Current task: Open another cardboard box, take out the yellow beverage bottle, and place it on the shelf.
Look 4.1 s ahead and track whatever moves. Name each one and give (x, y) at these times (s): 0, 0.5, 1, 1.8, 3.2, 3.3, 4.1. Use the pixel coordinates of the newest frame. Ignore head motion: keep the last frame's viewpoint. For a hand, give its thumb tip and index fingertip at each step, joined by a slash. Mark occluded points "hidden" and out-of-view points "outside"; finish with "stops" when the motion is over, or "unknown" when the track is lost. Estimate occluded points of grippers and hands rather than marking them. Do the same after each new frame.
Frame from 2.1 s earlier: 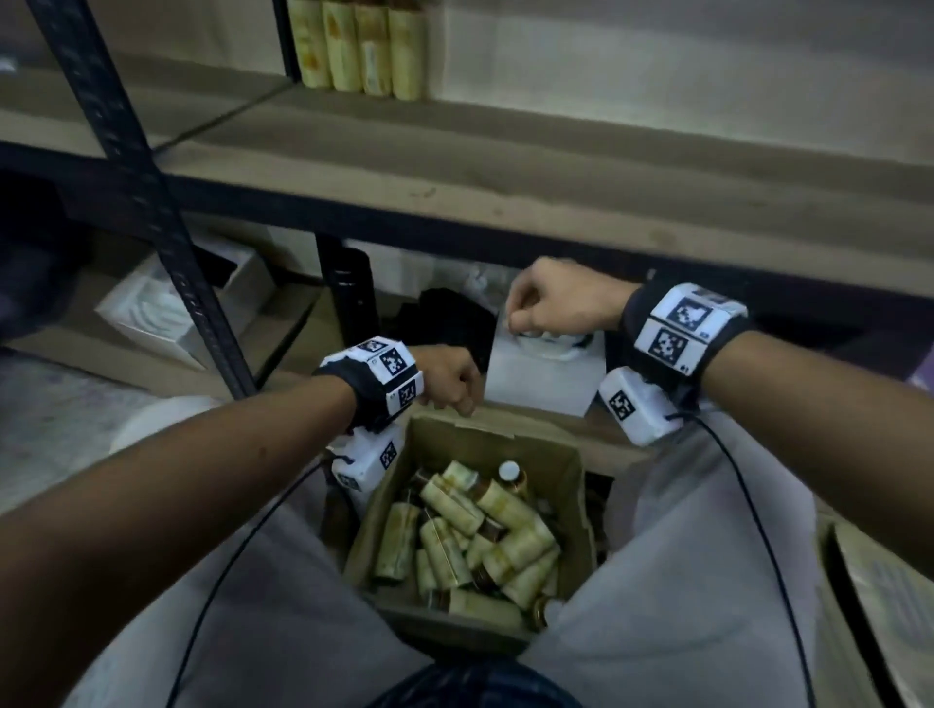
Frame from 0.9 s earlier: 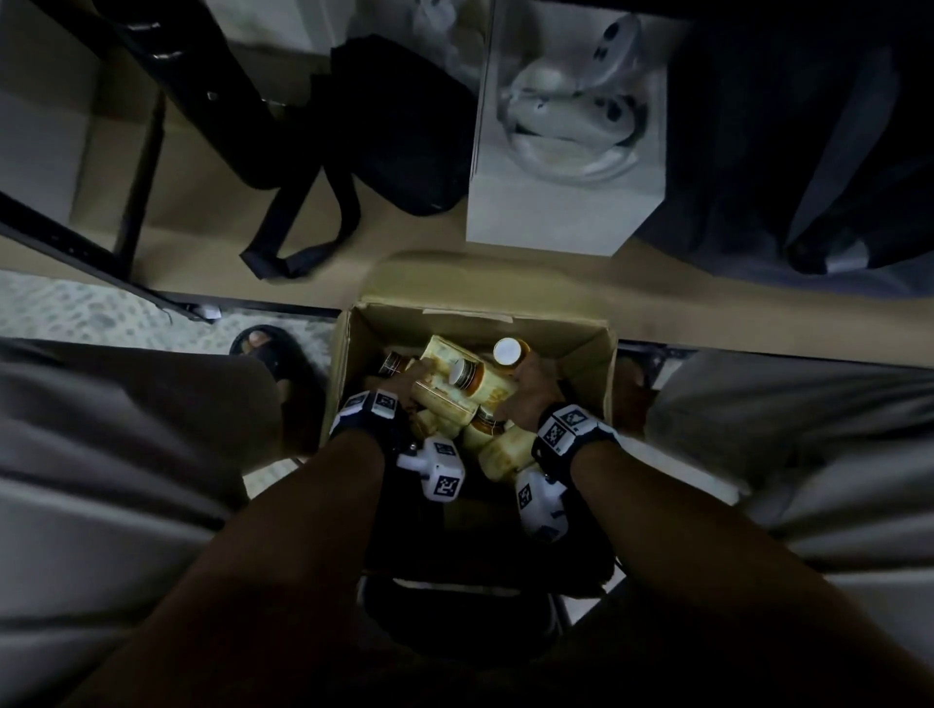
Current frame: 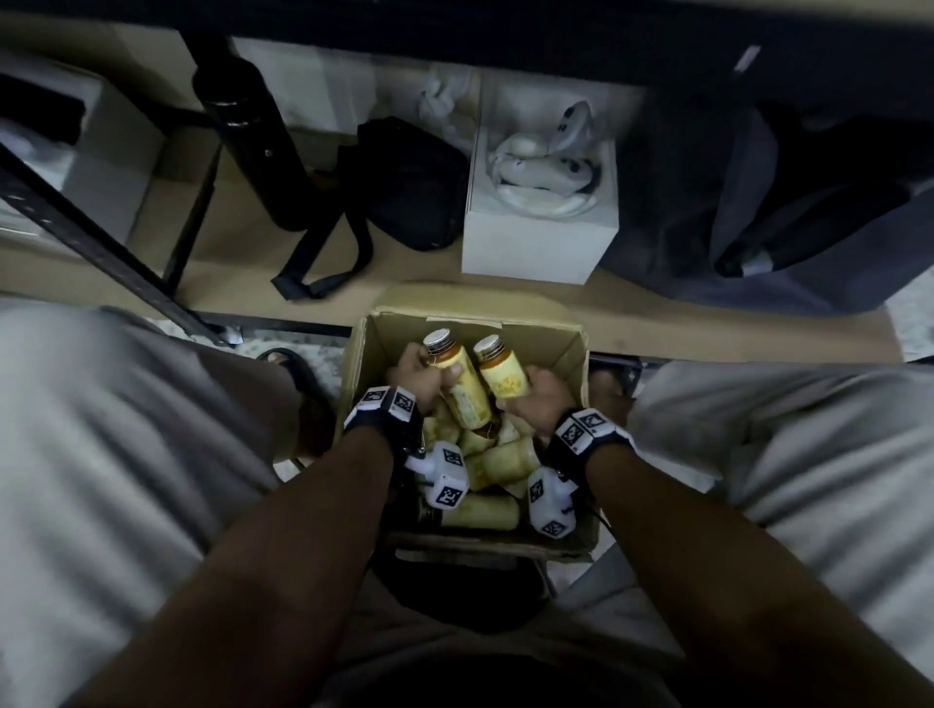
yellow beverage bottle: (460, 382) (455, 303) (398, 159) hidden outside outside outside
yellow beverage bottle: (504, 372) (509, 301) (514, 153) outside outside outside outside
left hand: (459, 370)/(441, 362) (452, 271)/(457, 262) (392, 53)/(396, 57) unknown
right hand: (494, 402)/(507, 380) (491, 309)/(497, 289) (478, 183)/(493, 101) outside outside outside outside

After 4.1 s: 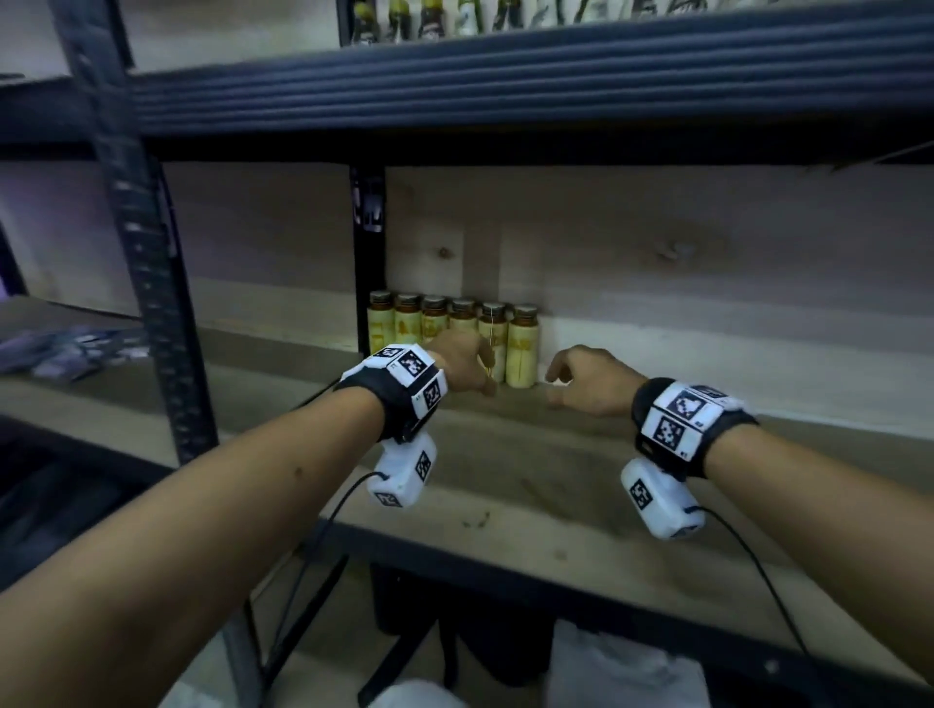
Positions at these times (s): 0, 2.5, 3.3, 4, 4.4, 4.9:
yellow beverage bottle: hidden outside outside (610, 574) (603, 417) (573, 350)
yellow beverage bottle: hidden outside outside (697, 591) (691, 440) (634, 347)
left hand: (499, 388)/(491, 363) outside outside (647, 556)/(626, 499) (649, 395)/(612, 358) (601, 340)/(587, 329)
right hand: (540, 398)/(547, 383) outside outside (676, 586)/(654, 536) (664, 431)/(666, 416) (614, 340)/(623, 336)

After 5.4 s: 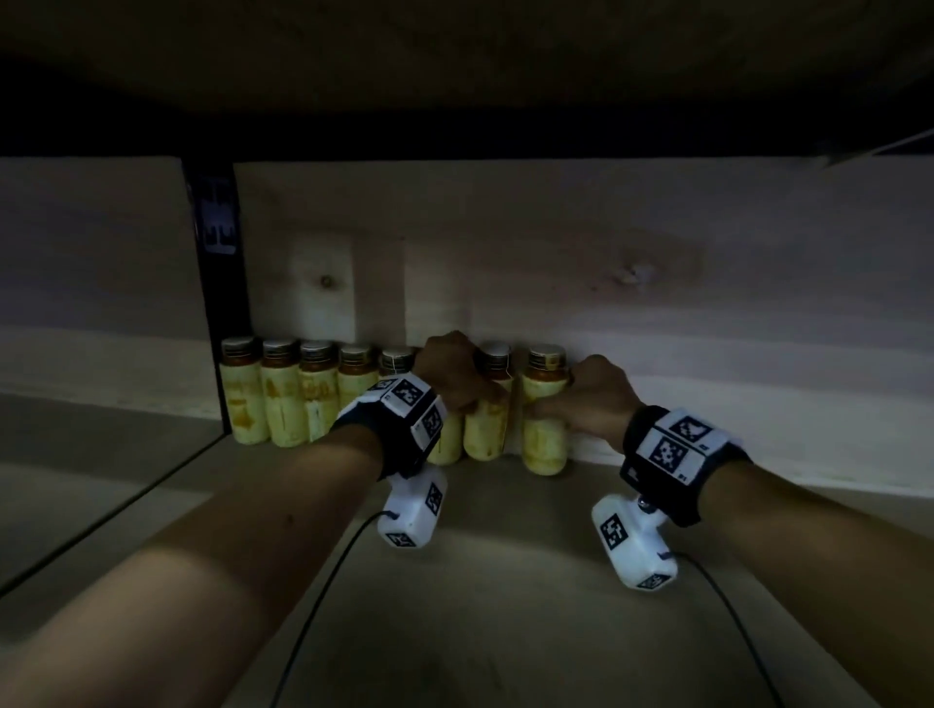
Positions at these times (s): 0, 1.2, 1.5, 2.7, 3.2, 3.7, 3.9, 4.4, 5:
yellow beverage bottle: (544, 412) (548, 473) stops
left hand: (506, 399)/(482, 386) (482, 455)/(461, 392) outside outside outside outside outside outside outside
right hand: (525, 413)/(542, 400) (573, 500)/(586, 444) outside outside outside outside outside outside outside

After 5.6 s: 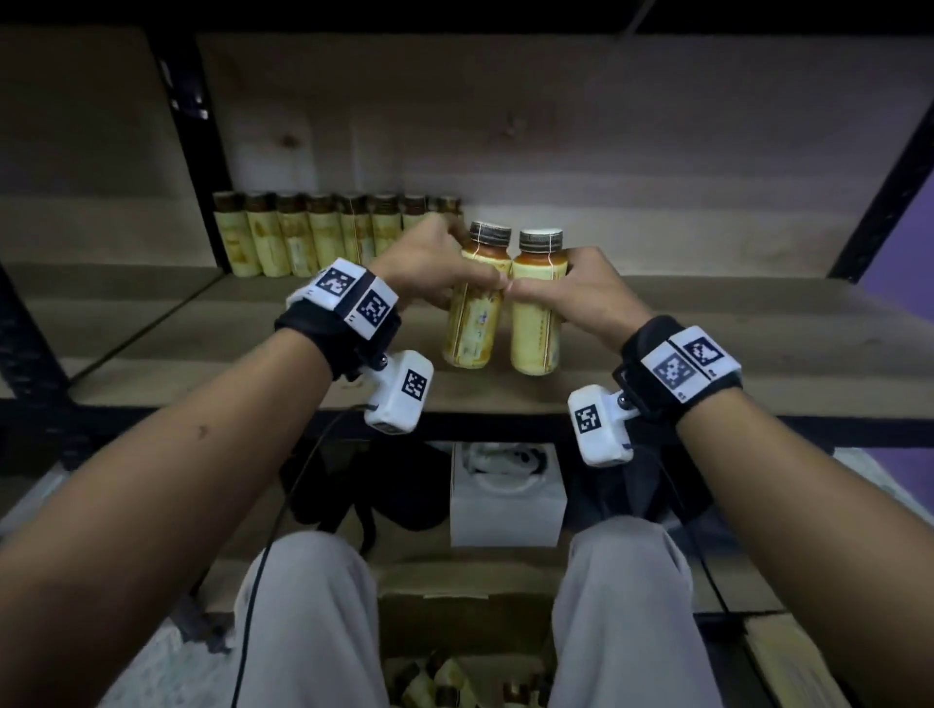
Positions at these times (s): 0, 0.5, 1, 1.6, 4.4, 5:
yellow beverage bottle: (474, 298) (492, 247) (479, 243) (478, 234) stops
yellow beverage bottle: (537, 304) (534, 243) (520, 236) (507, 234) stops
yellow beverage bottle: hidden hidden hidden hidden outside (456, 665)
yellow beverage bottle: hidden hidden hidden hidden outside (494, 678)
left hand: (505, 281)/(484, 251) (511, 240)/(493, 210) (494, 233)/(474, 227) (484, 230)/(465, 192) outside (467, 665)/(446, 641)
right hand: (506, 284)/(517, 278) (516, 248)/(526, 232) (510, 236)/(518, 225) (505, 234)/(528, 206) outside (485, 665)/(495, 652)

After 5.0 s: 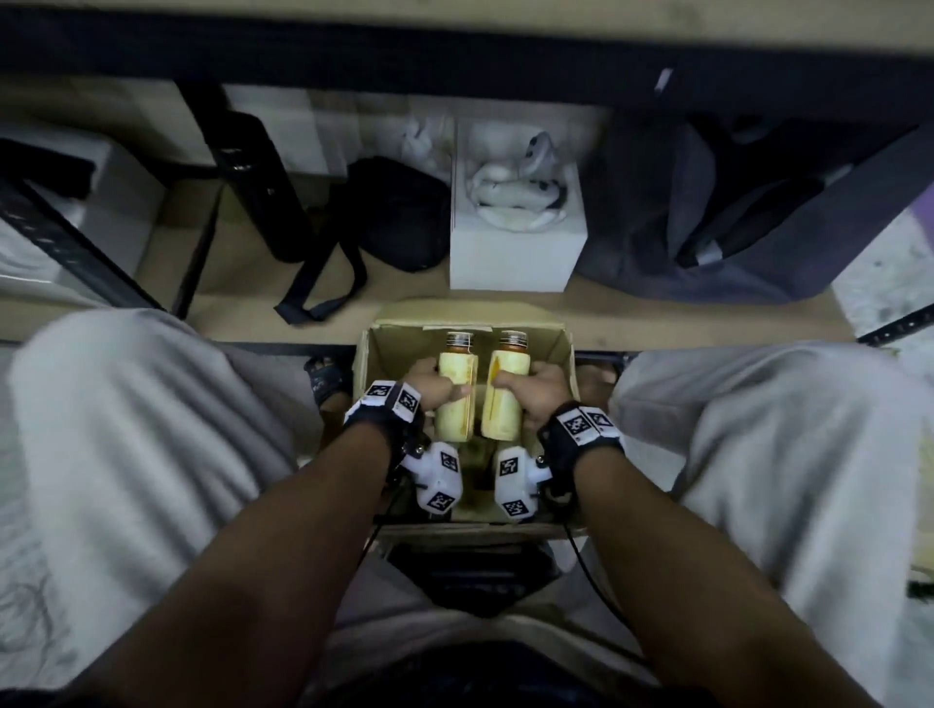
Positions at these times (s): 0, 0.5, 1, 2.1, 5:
yellow beverage bottle: (457, 388) (503, 259) outside outside hidden
yellow beverage bottle: (505, 387) (577, 258) outside outside hidden
left hand: (470, 384)/(448, 367) (528, 238)/(536, 226) outside outside unknown
right hand: (489, 384)/(499, 375) (563, 231)/(564, 209) outside outside (528, 447)/(528, 452)

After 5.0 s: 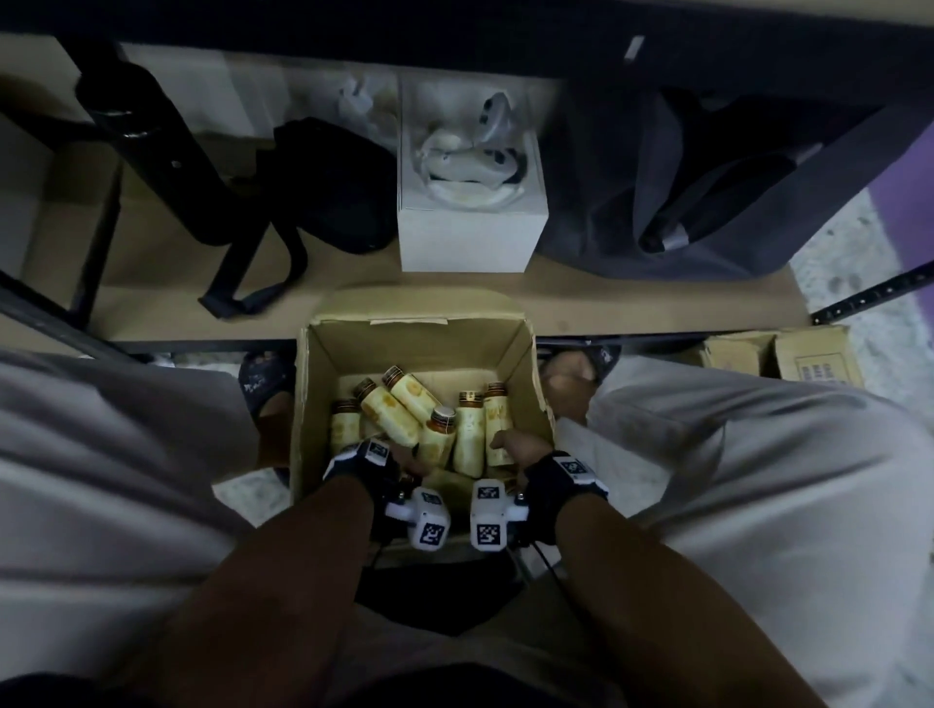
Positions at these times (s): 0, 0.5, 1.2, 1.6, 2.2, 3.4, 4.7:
yellow beverage bottle: (388, 415) (388, 415) (411, 391) (412, 395) (416, 391) outside outside
yellow beverage bottle: hidden hidden (491, 426) (485, 395) (479, 394) outside outside
right hand: (489, 444)/(489, 447) (491, 451)/(501, 459) (470, 395)/(482, 408) (462, 394)/(496, 375) (453, 398)/(487, 375) outside outside

